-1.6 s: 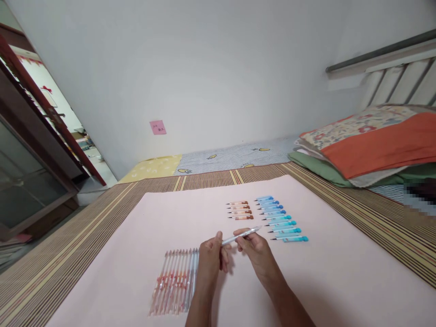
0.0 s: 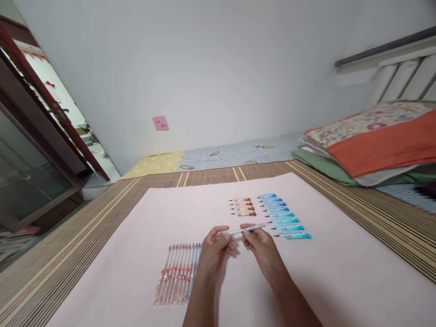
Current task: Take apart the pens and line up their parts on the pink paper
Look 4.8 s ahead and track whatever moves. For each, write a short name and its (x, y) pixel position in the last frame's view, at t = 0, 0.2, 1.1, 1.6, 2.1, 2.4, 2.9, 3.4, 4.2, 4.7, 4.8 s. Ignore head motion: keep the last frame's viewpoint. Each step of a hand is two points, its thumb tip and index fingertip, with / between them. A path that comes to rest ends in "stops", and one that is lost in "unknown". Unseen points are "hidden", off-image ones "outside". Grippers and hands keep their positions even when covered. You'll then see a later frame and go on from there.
pale blue pen barrel: (245, 230) (245, 229) (257, 226) (231, 240) (220, 247) (225, 248) (228, 248) (229, 247) (231, 245) (233, 252) (230, 247)
white pen refill: hidden hidden (235, 227) (220, 220) (232, 225) (240, 228) (255, 225) (260, 223) (269, 232) hidden hidden
translucent pen grip section: hidden hidden (220, 233) (214, 227) (223, 230) (228, 231) (231, 230) (232, 227) (232, 229) (239, 231) (248, 220)
left hand: (229, 231)/(228, 230) (222, 224)/(229, 241) (220, 225)/(222, 234) (212, 224)/(216, 229) unknown
right hand: (243, 229)/(241, 228) (242, 230)/(239, 228) (252, 224)/(249, 224) (233, 233)/(231, 238) (223, 239)/(224, 257) (241, 227)/(242, 224) (260, 218)/(261, 223) (264, 217)/(265, 223) (269, 216)/(262, 217) (251, 228)/(246, 231) (258, 222)/(252, 222)

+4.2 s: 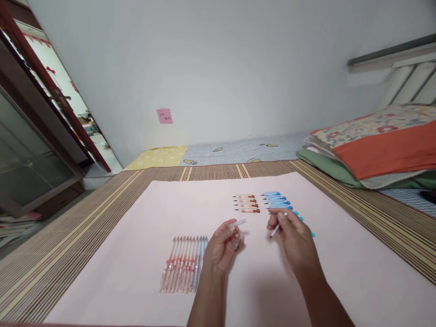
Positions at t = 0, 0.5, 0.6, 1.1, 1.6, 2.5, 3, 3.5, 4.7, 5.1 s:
pale blue pen barrel: (237, 239) (239, 246) (235, 241) (228, 236) stops
white pen refill: (277, 228) hidden hidden hidden hidden (257, 204) (254, 217) (251, 221) (245, 216) (245, 215)
translucent pen grip section: (238, 223) (245, 226) (254, 216) (247, 214) (246, 213) (246, 214) (246, 214) (246, 214) hidden hidden
left hand: (237, 227)/(234, 222) (239, 226)/(240, 222) (231, 221)/(233, 220) (219, 219)/(222, 218) stops
right hand: (277, 212)/(269, 214) (257, 224)/(251, 227) (263, 218)/(257, 218) (256, 214)/(252, 216) (255, 213)/(252, 214) (254, 203)/(254, 208) (252, 211)/(254, 215) (260, 220)/(256, 222) (252, 214)/(252, 218) (252, 213)/(252, 217)

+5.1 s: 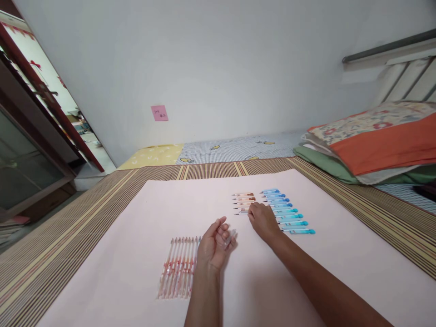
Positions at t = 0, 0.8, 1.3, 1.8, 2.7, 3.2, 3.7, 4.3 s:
pale blue pen barrel: (230, 237) (231, 238) (237, 230) (249, 228) (250, 218) stops
right hand: (252, 211)/(251, 215) (244, 228)/(234, 223) (237, 230)/(232, 230) (251, 219)/(248, 215) (258, 220)/(253, 222) (260, 221)/(256, 223) (261, 219)/(255, 220) (256, 215)/(255, 221)

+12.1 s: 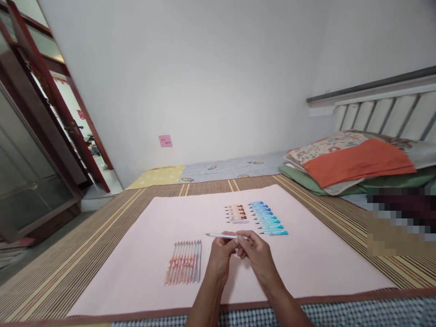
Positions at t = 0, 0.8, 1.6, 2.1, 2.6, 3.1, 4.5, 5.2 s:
pale blue pen barrel: (226, 236) (240, 232) (239, 232) (240, 231) (240, 232) (240, 232) (226, 238) (222, 242)
white pen refill: hidden hidden hidden hidden hidden hidden (216, 220) (233, 220)
translucent pen grip section: hidden hidden hidden hidden hidden hidden (214, 227) (223, 227)
left hand: (240, 237)/(237, 237) (229, 235)/(228, 232) (224, 228)/(229, 237) (225, 229)/(226, 233) (229, 232)/(226, 235) (226, 231)/(224, 239) (213, 223)/(216, 230) (221, 224)/(224, 232)
right hand: (239, 233)/(238, 237) (235, 229)/(235, 235) (233, 229)/(234, 238) (233, 229)/(235, 237) (233, 229)/(235, 238) (232, 230)/(234, 237) (228, 233)/(223, 240) (238, 223)/(238, 224)

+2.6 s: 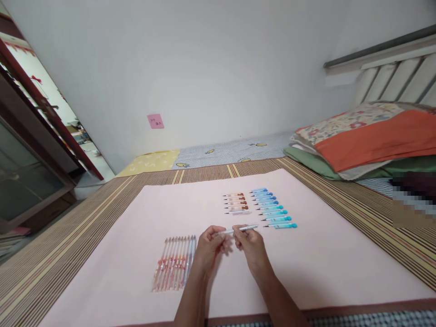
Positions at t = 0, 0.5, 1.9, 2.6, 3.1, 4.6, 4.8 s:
pale blue pen barrel: (240, 229) (241, 229) (224, 238) (218, 242) (218, 243) (217, 247) (219, 247)
white pen refill: hidden hidden (212, 215) (232, 215) (242, 222) hidden hidden
translucent pen grip section: hidden hidden (209, 223) (221, 223) (223, 227) (227, 226) (231, 231)
left hand: (227, 231)/(224, 232) (224, 229)/(222, 236) (208, 219)/(212, 227) (218, 221)/(222, 229) (223, 225)/(223, 230) (222, 224)/(224, 230) (227, 227)/(227, 234)
right hand: (232, 227)/(235, 235) (231, 227)/(233, 233) (226, 232)/(220, 239) (239, 221)/(238, 219) (250, 217)/(250, 218) (235, 223)/(229, 222) (238, 230)/(232, 235)

